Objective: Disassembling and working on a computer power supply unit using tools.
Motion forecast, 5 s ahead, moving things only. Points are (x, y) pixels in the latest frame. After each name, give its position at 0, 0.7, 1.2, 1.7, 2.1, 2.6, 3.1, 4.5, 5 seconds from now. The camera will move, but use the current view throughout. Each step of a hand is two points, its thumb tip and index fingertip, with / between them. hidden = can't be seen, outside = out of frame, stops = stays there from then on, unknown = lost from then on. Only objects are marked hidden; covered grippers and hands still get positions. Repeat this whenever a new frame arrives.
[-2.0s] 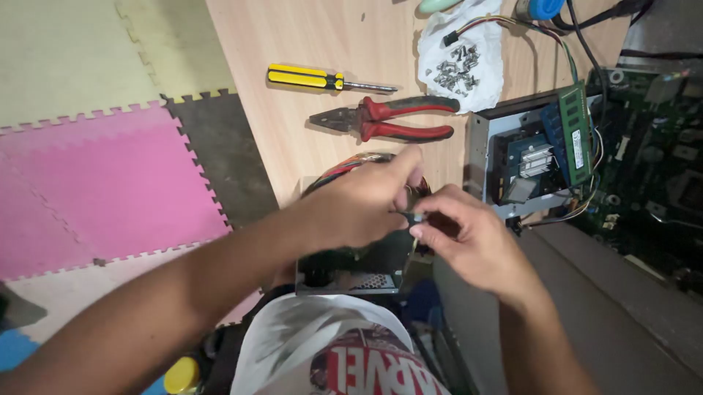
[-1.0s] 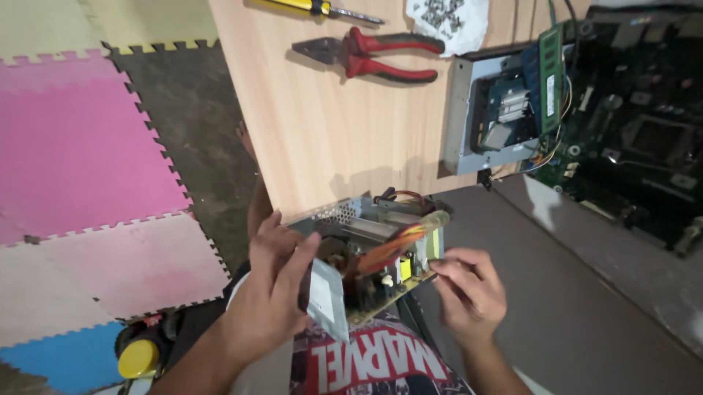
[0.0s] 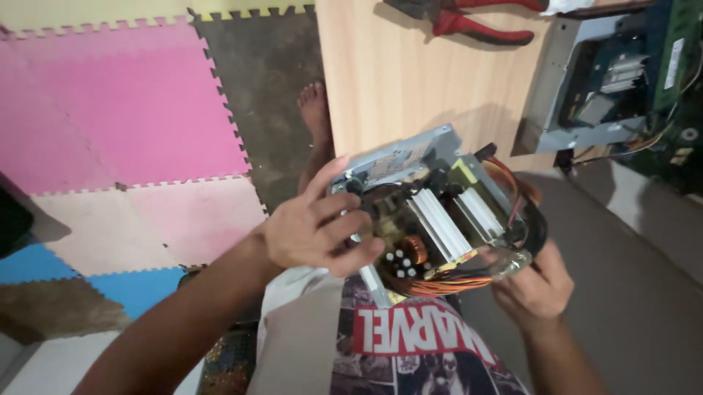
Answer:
open power supply unit with wires: (423, 219) (412, 231) (412, 202) (384, 221) (379, 230) (402, 232) (430, 235) (365, 139) (350, 122)
left hand: (370, 233)/(377, 242) (369, 285)/(385, 315) (362, 294)/(392, 309) (360, 204)/(357, 117) (352, 208)/(344, 148) (295, 202)/(307, 133) (405, 351)/(420, 333) (298, 87)/(338, 78) (318, 70)/(342, 55)
right hand: (487, 254)/(489, 245) (492, 237)/(502, 209) (500, 189)/(479, 188) (472, 180)/(463, 157) (456, 177)/(458, 167) (470, 190)/(461, 165) (469, 166)/(458, 149) (440, 148)/(438, 119) (426, 143)/(426, 140)

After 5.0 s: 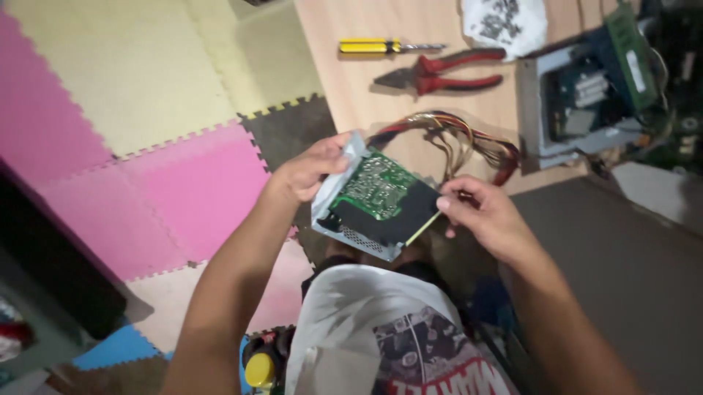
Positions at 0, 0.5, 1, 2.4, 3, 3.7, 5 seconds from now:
open power supply unit with wires: (376, 200) (384, 185) (375, 186) (378, 157) stops
left hand: (347, 164)/(364, 149) (333, 161)/(305, 128) (389, 231)/(347, 204) unknown
right hand: (441, 203)/(441, 199) (444, 196)/(444, 193) (454, 200)/(442, 193) (511, 75)/(509, 52) (511, 82)/(508, 37) (514, 78)/(512, 46) (526, 103)/(525, 75)

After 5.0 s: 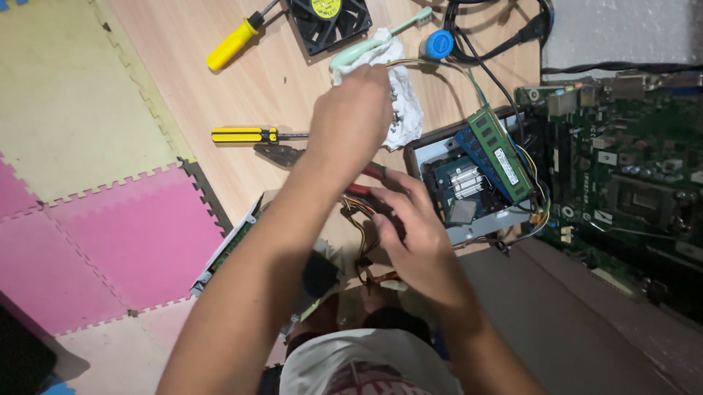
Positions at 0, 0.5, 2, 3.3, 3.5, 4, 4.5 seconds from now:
open power supply unit with wires: (264, 263) (264, 263) (257, 269) (253, 267) (250, 264) (275, 275) (278, 276)
left hand: (380, 96)/(377, 88) (383, 204)/(386, 206) (346, 277)/(357, 254) (330, 326)/(349, 289) (310, 344)/(332, 312) (277, 350)/(296, 340) (299, 333)/(291, 327)
right hand: (377, 216)/(372, 191) (395, 225)/(399, 209) (332, 302)/(332, 299) (349, 284)/(341, 281) (337, 301)/(331, 300) (309, 346)/(304, 338) (303, 342)/(302, 329)

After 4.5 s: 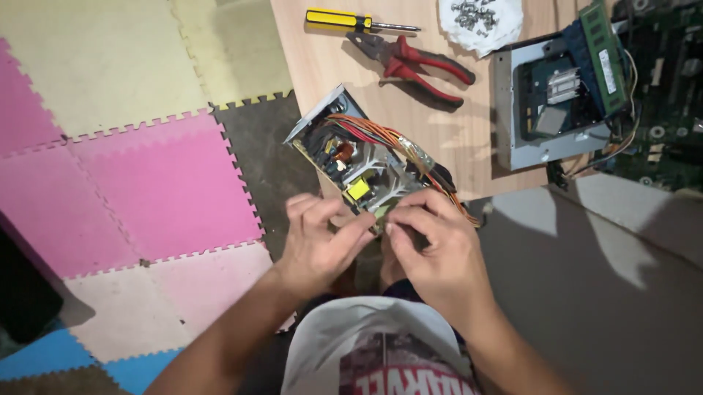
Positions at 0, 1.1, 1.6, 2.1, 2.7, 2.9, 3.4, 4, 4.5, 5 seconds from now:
open power supply unit with wires: (360, 165) (351, 156) (343, 152) (339, 155) (356, 154) (359, 150) (363, 147) (351, 148) (356, 147) (367, 155)
left hand: (370, 234)/(370, 219) (365, 243)/(365, 219) (370, 238)/(362, 218) (359, 240)/(348, 224) (372, 231)/(363, 214) (380, 231)/(372, 214) (385, 231)/(378, 211) (370, 238)/(354, 215) (370, 236)/(358, 208) (386, 235)/(377, 207)
right hand: (392, 228)/(390, 215) (380, 224)/(382, 218) (373, 222)/(376, 218) (383, 218)/(383, 217) (387, 228)/(381, 215) (387, 229)/(383, 215) (391, 225)/(388, 211) (395, 230)/(393, 214) stops

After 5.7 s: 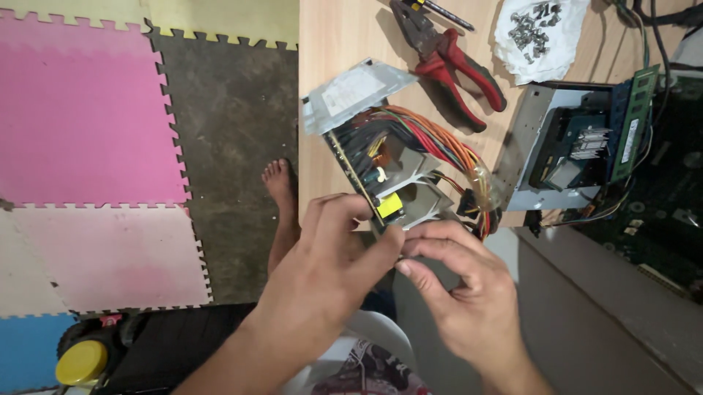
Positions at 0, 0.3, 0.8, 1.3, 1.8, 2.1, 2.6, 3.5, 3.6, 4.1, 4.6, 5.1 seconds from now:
left hand: (369, 269)/(398, 229) (372, 275)/(398, 230) (386, 267)/(397, 228) (371, 267)/(395, 231) (372, 265)/(395, 228) (372, 264)/(393, 225) (378, 264)/(396, 227) (386, 263)/(396, 228) (386, 264)/(396, 229) (390, 262)/(397, 231) (397, 256)/(408, 238) (396, 257)/(409, 237)
right hand: (402, 265)/(407, 248) (402, 265)/(406, 247) (405, 265)/(403, 250) (404, 261)/(407, 251) (405, 257)/(407, 249) (403, 255)/(407, 244) (408, 253)/(409, 243) (414, 256)/(412, 247) (413, 262)/(410, 247) (406, 268)/(406, 250) (420, 264)/(421, 252) (414, 274)/(419, 258)

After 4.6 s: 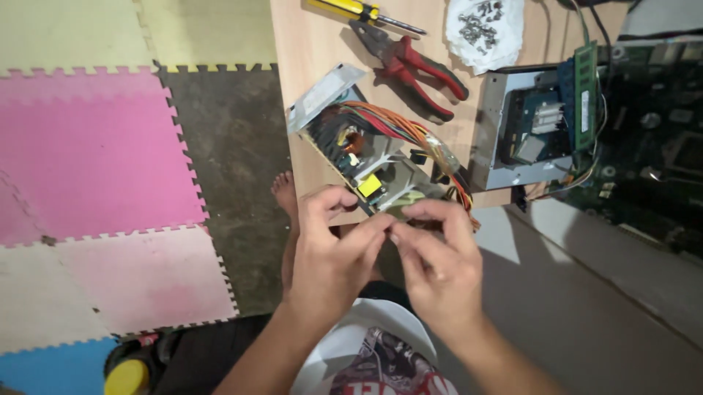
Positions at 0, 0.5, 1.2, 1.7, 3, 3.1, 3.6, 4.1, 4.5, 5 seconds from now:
open power supply unit with wires: (365, 148) (362, 158) (364, 157) (345, 147) (336, 151) stops
yellow and black striped screwdriver: (368, 13) (368, 13) (368, 13) (368, 13) (460, 176) (442, 175) (403, 187) (404, 192) (405, 194) (407, 199)
left hand: (381, 235)/(384, 215) (379, 236)/(385, 215) (370, 240)/(372, 222) (351, 236)/(356, 218) (340, 240)/(347, 217) stops
right hand: (400, 239)/(397, 226) (396, 249)/(395, 231) (459, 210)/(468, 186) (456, 109)/(449, 120) (514, 166)/(522, 150) (491, 161)/(496, 143) (444, 169)/(445, 149) (443, 180)/(446, 159) (445, 184)/(452, 161) (436, 184)/(431, 182)

